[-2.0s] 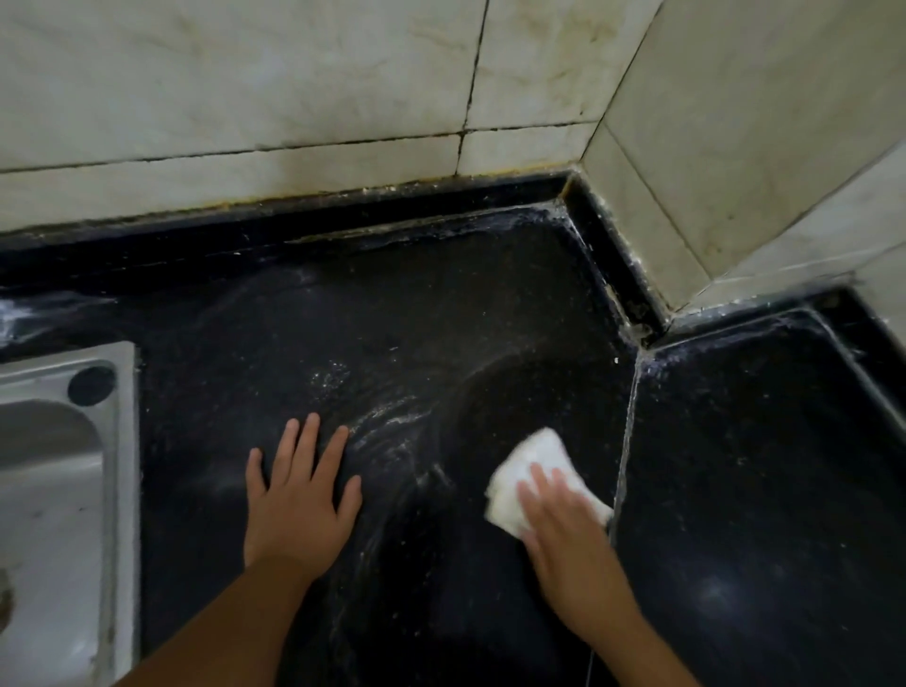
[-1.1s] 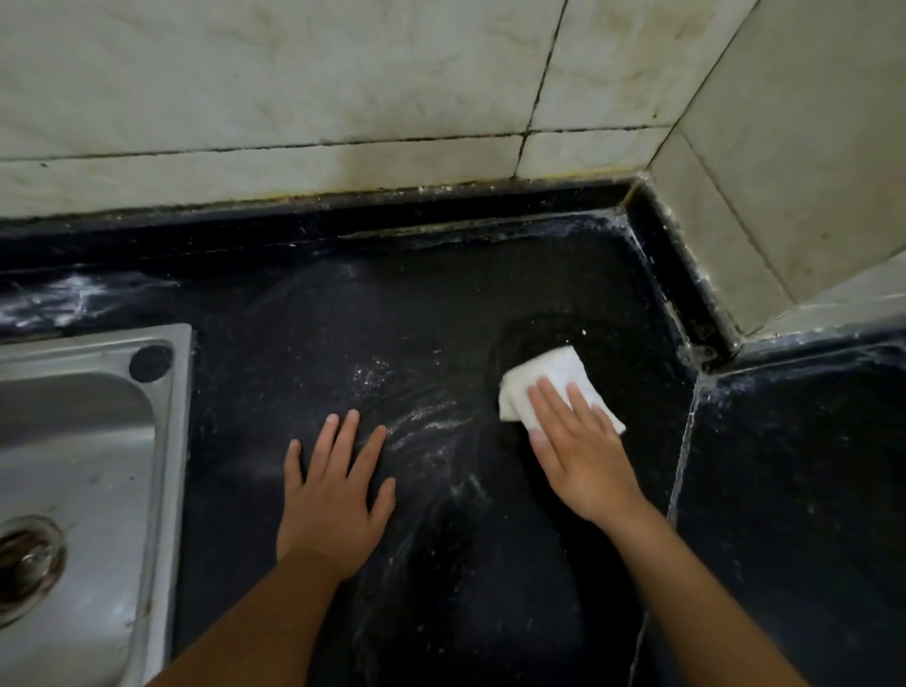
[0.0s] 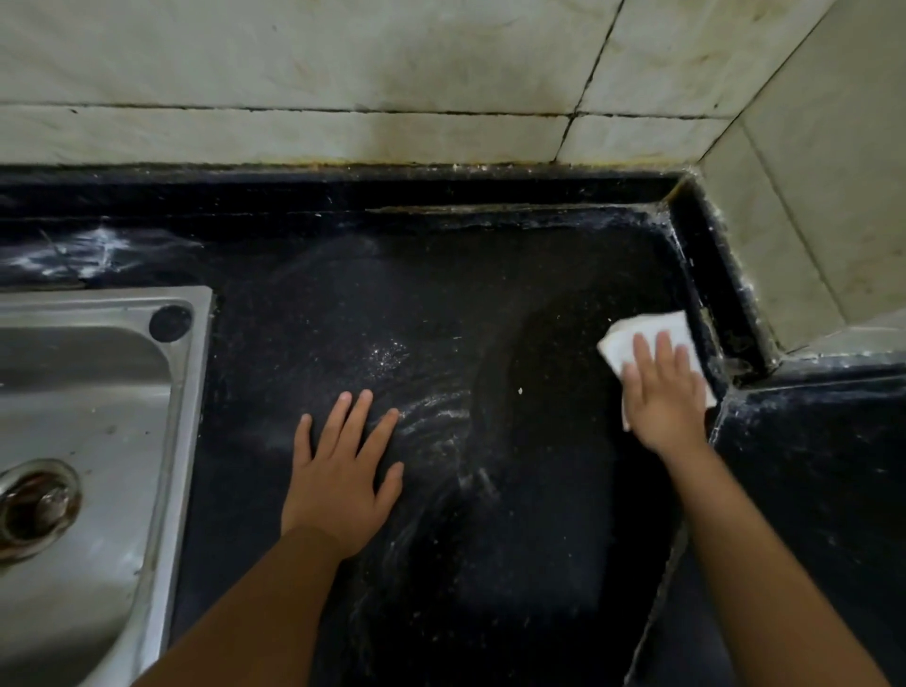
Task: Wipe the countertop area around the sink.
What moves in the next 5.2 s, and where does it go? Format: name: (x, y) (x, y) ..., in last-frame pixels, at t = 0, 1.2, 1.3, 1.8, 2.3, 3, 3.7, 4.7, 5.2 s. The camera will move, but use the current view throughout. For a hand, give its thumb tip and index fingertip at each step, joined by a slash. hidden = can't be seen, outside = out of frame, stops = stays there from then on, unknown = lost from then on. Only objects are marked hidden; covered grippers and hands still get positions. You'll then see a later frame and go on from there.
folded white cloth: (654, 360) (547, 397) (617, 398) (501, 272) (562, 296) (480, 434) (422, 486) outside outside
left hand: (394, 449)/(381, 414) (397, 442)/(381, 419) (397, 442)/(381, 419) (397, 444)/(382, 412) (397, 443)/(382, 411) (391, 449)/(394, 396) (221, 600)/(238, 551) (229, 588)/(237, 510) (222, 620)/(247, 530)
right hand: (627, 349)/(632, 338) (528, 427)/(517, 404) (585, 421)/(576, 393) (479, 292)/(481, 258) (531, 310)/(538, 274) (440, 462)/(454, 413) (382, 508)/(399, 452) outside outside

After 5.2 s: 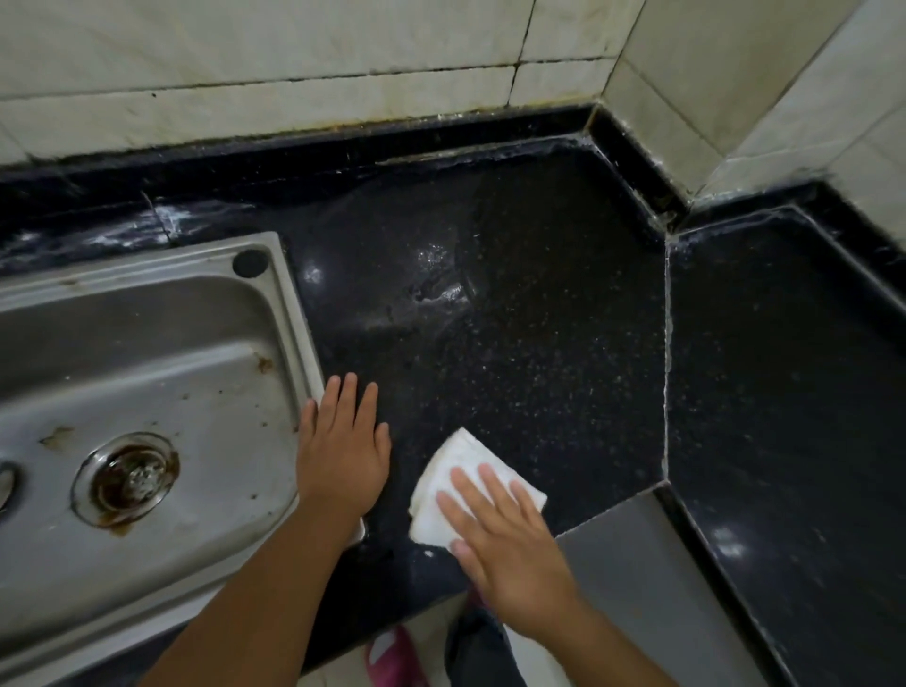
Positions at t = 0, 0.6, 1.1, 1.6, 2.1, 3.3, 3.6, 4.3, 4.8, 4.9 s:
folded white cloth: (471, 490) (453, 358) (599, 467) (436, 500) (517, 268) (485, 218) (466, 325) (506, 252) (522, 275) (543, 225)
left hand: (391, 419)/(370, 388) (380, 431)/(366, 425) (381, 413)/(367, 370) (339, 415)/(325, 375) (355, 346)/(322, 313) (353, 355)/(320, 346) (352, 353)/(321, 344) (352, 348)/(322, 342) (350, 335)/(319, 341) (350, 335)/(320, 340)
right hand: (455, 524)/(441, 505) (434, 383)/(428, 353) (587, 502)/(573, 457) (424, 531)/(416, 516) (492, 278)/(497, 254) (463, 229)/(463, 208) (460, 346)/(445, 348) (483, 260)/(480, 251) (506, 286)/(501, 288) (520, 230)/(521, 221)

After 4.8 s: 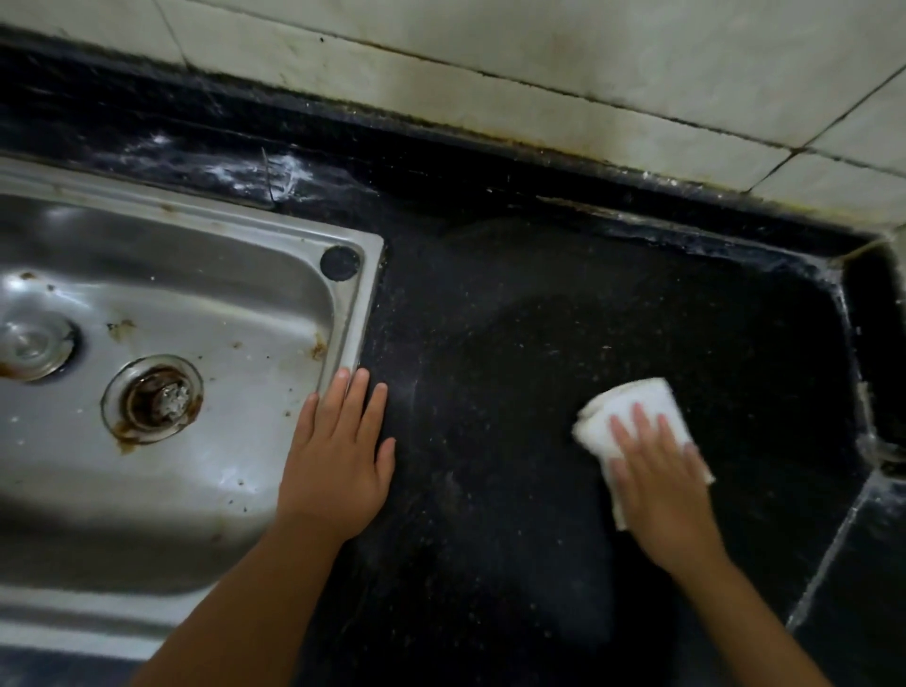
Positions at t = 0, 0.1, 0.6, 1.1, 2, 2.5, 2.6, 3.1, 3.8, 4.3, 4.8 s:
folded white cloth: (638, 435) (706, 379) (524, 324) (531, 250) (429, 280) (458, 251) (446, 214) (446, 398) (434, 542) (803, 537) outside
left hand: (390, 417)/(365, 387) (390, 417)/(367, 386) (393, 416)/(365, 388) (388, 416)/(367, 386) (382, 415)/(367, 383) (382, 418)/(356, 381) (385, 433)/(357, 383) (385, 424)/(356, 410) (309, 472)/(304, 410) (376, 518)/(353, 465) (381, 512)/(367, 436)
right hand: (609, 443)/(604, 425) (670, 373)/(679, 352) (496, 347)/(494, 310) (496, 264)/(500, 230) (404, 303)/(392, 270) (429, 258)/(428, 228) (419, 224)/(420, 192) (423, 431)/(403, 377) (404, 574)/(401, 545) (781, 508)/(794, 489) outside/(433, 669)

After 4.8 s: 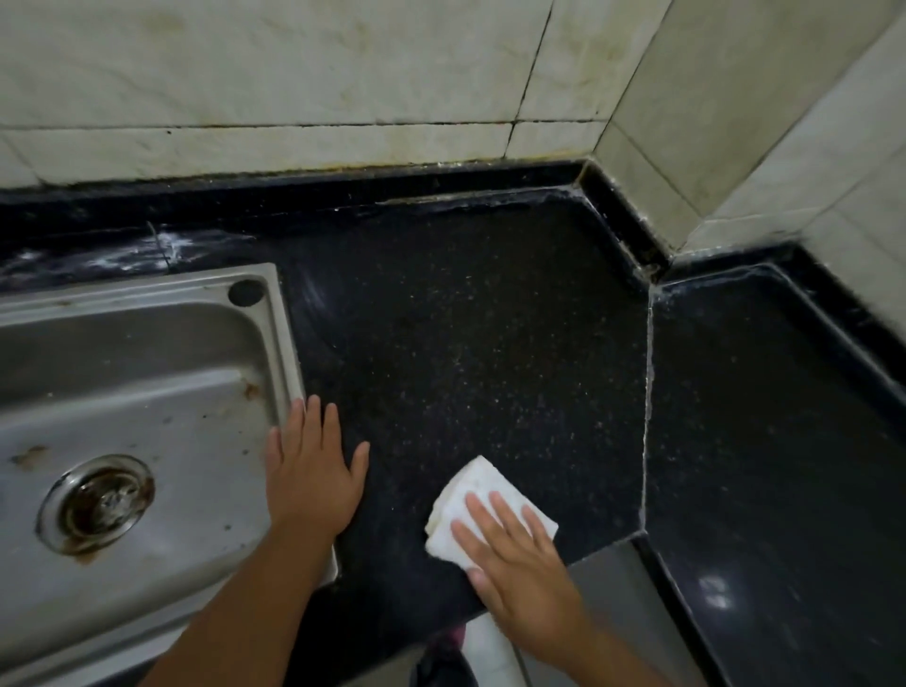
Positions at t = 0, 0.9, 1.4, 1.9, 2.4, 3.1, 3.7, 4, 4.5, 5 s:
folded white cloth: (486, 516) (409, 573) (326, 323) (394, 560) (385, 362) (531, 580) (398, 569) (332, 647) outside outside
left hand: (362, 429)/(327, 388) (195, 634)/(198, 619) (236, 594)/(237, 576) (231, 593)/(226, 580) (235, 588)/(227, 575) (250, 607)/(214, 558) (226, 614)/(207, 576) outside outside outside
right hand: (473, 554)/(453, 529) (385, 602)/(377, 561) (304, 339)/(305, 309) (385, 610)/(356, 561) (371, 374)/(360, 348) (546, 597)/(509, 557) (393, 593)/(395, 578) (273, 685)/(298, 637) outside outside

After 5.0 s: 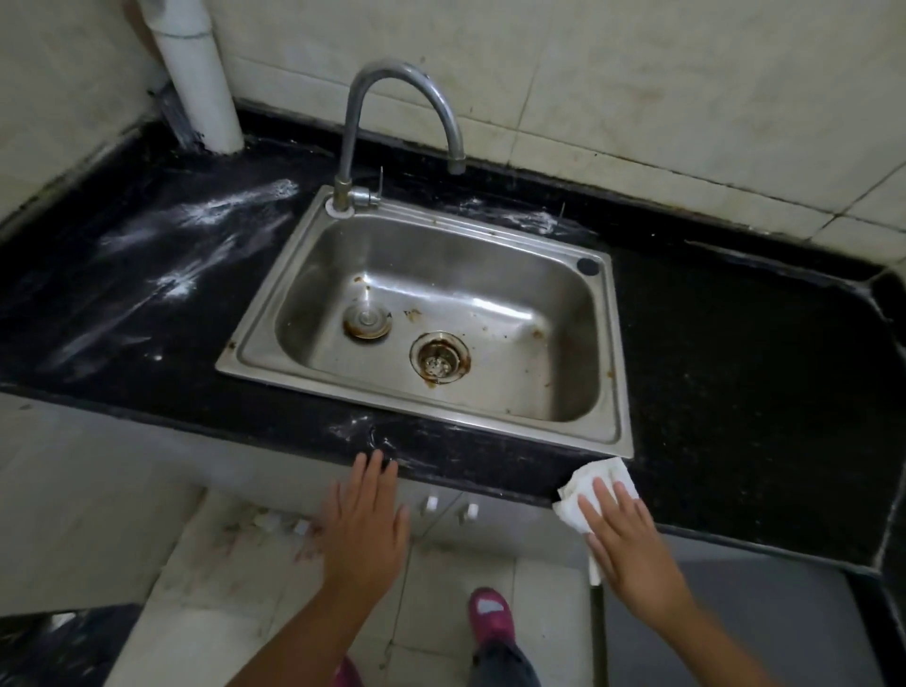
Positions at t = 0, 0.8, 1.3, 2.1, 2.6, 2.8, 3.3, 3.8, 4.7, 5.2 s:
folded white cloth: (599, 499) (603, 487) (450, 460) (393, 448) (198, 399) (234, 414) (184, 392) (161, 318) (89, 326) (155, 367)
left hand: (397, 482)/(384, 475) (480, 475)/(421, 443) (393, 501)/(332, 468) (229, 429)/(198, 402) (128, 430)/(115, 402) (104, 431)/(81, 409) (102, 381)/(76, 374) (51, 374)/(15, 357) (5, 338)/outside outside/(21, 384)
right hand: (587, 517)/(574, 497) (606, 516)/(572, 477) (458, 476)/(438, 459) (393, 482)/(367, 445) (189, 430)/(180, 390) (224, 442)/(239, 432) (175, 436)/(185, 407) (142, 334)/(132, 299) (54, 322)/(83, 343) (119, 377)/(150, 380)

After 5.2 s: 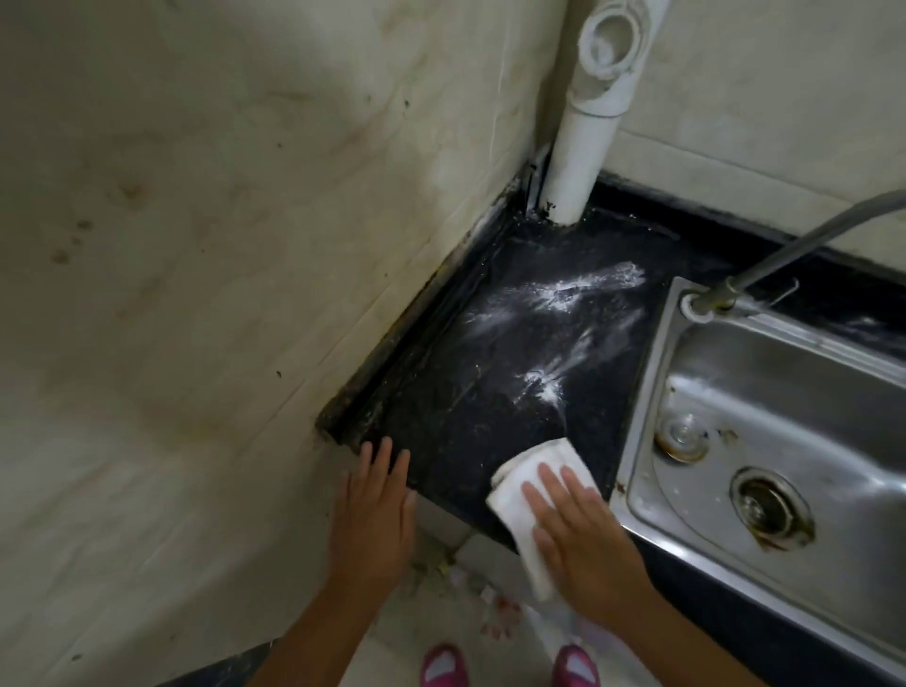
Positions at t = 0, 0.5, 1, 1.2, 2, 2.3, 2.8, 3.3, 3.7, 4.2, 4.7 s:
folded white cloth: (544, 499) (532, 392) (552, 406) (576, 338) (575, 308) (549, 408) (630, 288) (556, 427) (612, 309) (535, 410) (521, 320)
left hand: (409, 469)/(402, 471) (452, 426)/(440, 411) (467, 411)/(454, 372) (473, 415)/(456, 371) (465, 406)/(447, 431) (462, 434)/(450, 435) (461, 425)/(447, 419) (461, 425)/(446, 417) (461, 400)/(441, 413) (455, 401)/(444, 413) (406, 459)/(385, 466)
right hand: (526, 515)/(519, 501) (492, 406)/(514, 369) (518, 408)/(538, 378) (542, 344)/(563, 317) (556, 316)/(563, 291) (537, 413)/(538, 417) (601, 295)/(625, 278) (544, 438)/(547, 430) (584, 315)/(603, 296) (523, 422)/(527, 415) (501, 332)/(503, 305)

